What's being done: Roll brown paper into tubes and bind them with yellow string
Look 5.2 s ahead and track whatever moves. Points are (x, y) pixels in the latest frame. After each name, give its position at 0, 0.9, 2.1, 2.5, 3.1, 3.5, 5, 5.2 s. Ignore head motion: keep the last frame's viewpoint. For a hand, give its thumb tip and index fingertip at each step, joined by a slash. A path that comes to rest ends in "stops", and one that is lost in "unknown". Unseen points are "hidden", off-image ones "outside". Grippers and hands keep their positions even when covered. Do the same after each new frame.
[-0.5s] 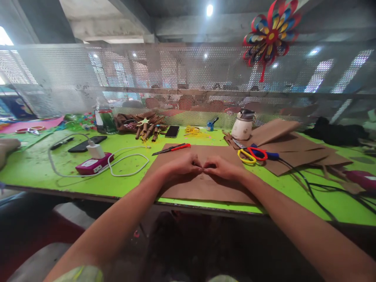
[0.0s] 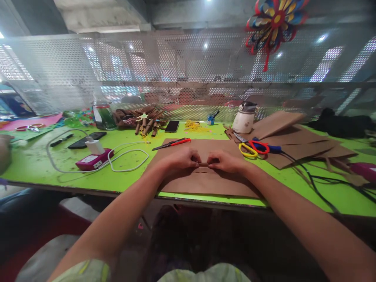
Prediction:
pleated brown paper strip: (204, 164) (204, 165) (200, 160) (202, 157) (204, 160) (203, 162) (205, 155) (206, 155)
left hand: (196, 165)/(200, 165) (189, 168)/(195, 170) (201, 159)/(202, 167) (202, 158)/(204, 162) (205, 162)/(204, 168) (203, 162)/(203, 163) (200, 157)/(195, 163) (203, 157)/(196, 166)
right hand: (210, 166)/(208, 167) (220, 168)/(214, 169) (205, 161)/(205, 161) (205, 156)/(204, 160) (206, 157)/(213, 167) (205, 162)/(205, 166) (213, 152)/(216, 158) (212, 153)/(214, 158)

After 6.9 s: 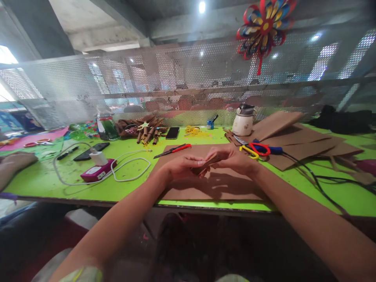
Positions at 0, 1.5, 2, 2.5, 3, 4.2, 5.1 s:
pleated brown paper strip: (205, 164) (204, 172) stops
left hand: (204, 165)/(210, 168) (200, 171)/(200, 172) (204, 172)/(202, 173) (202, 173)/(202, 174) (200, 172)/(200, 173) (198, 174)/(204, 175) (202, 172)/(204, 174)
right hand: (214, 168)/(206, 164) (210, 172)/(206, 173) (207, 173)/(206, 174) (206, 173)/(206, 174) (210, 172)/(208, 173) (213, 171)/(210, 174) (210, 173)/(210, 174)

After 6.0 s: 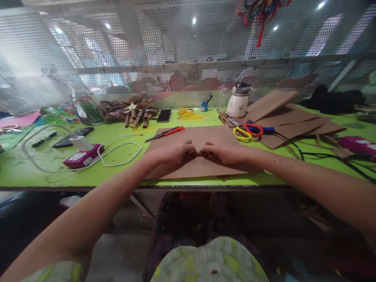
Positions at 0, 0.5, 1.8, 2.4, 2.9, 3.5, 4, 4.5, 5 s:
pleated brown paper strip: (199, 154) (197, 155) (199, 140) (199, 150) (192, 135) (191, 129) (189, 127) (185, 125) (189, 125)
left hand: (192, 156)/(193, 159) (193, 156)/(197, 156) (201, 140)/(201, 143) (204, 145)/(204, 145) (194, 132)/(194, 130) (193, 129)/(193, 127) (189, 126)/(190, 123) (183, 123)/(184, 118) (189, 125)/(191, 120)
right hand: (208, 157)/(202, 157) (208, 156)/(202, 154) (200, 131)/(201, 134) (202, 133)/(200, 131) (198, 136)/(194, 142) (195, 142)/(191, 143) (195, 141)/(198, 150) (194, 143)/(195, 139) (197, 139)/(195, 139)

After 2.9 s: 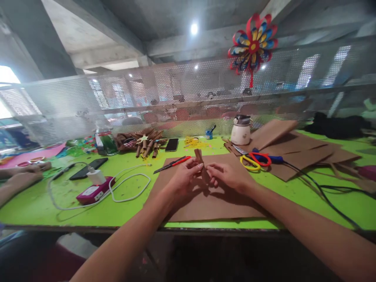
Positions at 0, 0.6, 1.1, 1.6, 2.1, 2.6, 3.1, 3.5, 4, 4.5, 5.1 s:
pleated brown paper strip: (202, 168) (202, 161) (199, 160) (196, 159) (199, 159) (198, 162) (150, 146) (177, 151) (172, 150) (161, 148) (170, 150)
red and yellow scissors: (251, 159) (251, 159) (251, 159) (251, 159) (251, 159) (251, 159) (251, 159) (244, 160) (246, 155) (231, 161) (211, 170)
left hand: (204, 166)/(204, 163) (203, 163)/(203, 160) (200, 161)/(200, 157) (194, 157)/(194, 152) (199, 160)/(201, 154) (202, 167)/(203, 164) (153, 143)/(151, 143) (178, 150)/(179, 147) (172, 150)/(172, 143) (161, 150)/(162, 144) (169, 151)/(170, 145)
right hand: (208, 169)/(204, 174) (205, 174)/(201, 176) (206, 174)/(209, 183) (205, 177)/(206, 171) (208, 172)/(206, 172) (206, 178)/(207, 183) (194, 155)/(197, 157) (248, 159)/(252, 160) (240, 154)/(242, 150) (223, 163)/(224, 147) (209, 178)/(209, 160)

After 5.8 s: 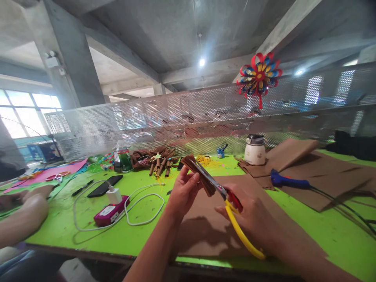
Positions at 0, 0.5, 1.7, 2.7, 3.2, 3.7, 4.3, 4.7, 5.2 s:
pleated brown paper strip: (199, 175) (201, 177) (202, 180) (207, 181) (207, 182) (207, 182) (206, 182) (206, 180) (213, 184)
red and yellow scissors: (229, 204) (228, 206) (226, 207) (232, 209) (233, 210) (232, 210) (247, 198) (275, 193) (300, 202)
left hand: (199, 176)/(197, 162) (202, 178)/(198, 162) (204, 181)/(200, 167) (208, 182)/(204, 169) (207, 183)/(204, 171) (207, 184)/(204, 170) (206, 182)/(203, 168) (207, 178)/(207, 171) (213, 183)/(214, 173)
right hand: (220, 208)/(221, 192) (218, 208)/(219, 194) (218, 208)/(216, 197) (221, 210)/(222, 200) (221, 212)/(223, 199) (221, 213)/(222, 199) (234, 197)/(238, 187) (274, 191)/(275, 185) (219, 178)/(219, 186)

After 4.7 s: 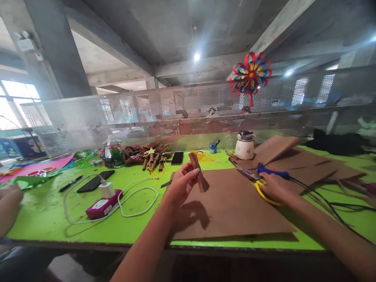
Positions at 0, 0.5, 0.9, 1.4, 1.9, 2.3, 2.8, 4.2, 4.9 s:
pleated brown paper strip: (199, 172) (204, 176) (213, 183) (210, 184) (213, 188) (211, 189) (210, 176) (207, 183) (200, 179)
red and yellow scissors: (260, 184) (278, 188) stops
left hand: (200, 171)/(199, 164) (205, 175)/(206, 166) (214, 183)/(216, 172) (214, 184)/(216, 182) (215, 189)/(220, 187) (211, 181)/(218, 189) (207, 176)/(207, 171) (207, 176)/(208, 177) (202, 175)/(206, 176)
right hand: (259, 182)/(260, 177) (211, 170)/(210, 178) (212, 178)/(210, 180) (215, 171)/(219, 179) (222, 185)/(209, 171) (220, 187)/(216, 187) (215, 180)/(214, 183) (208, 186)/(208, 188) (203, 187)/(205, 191)

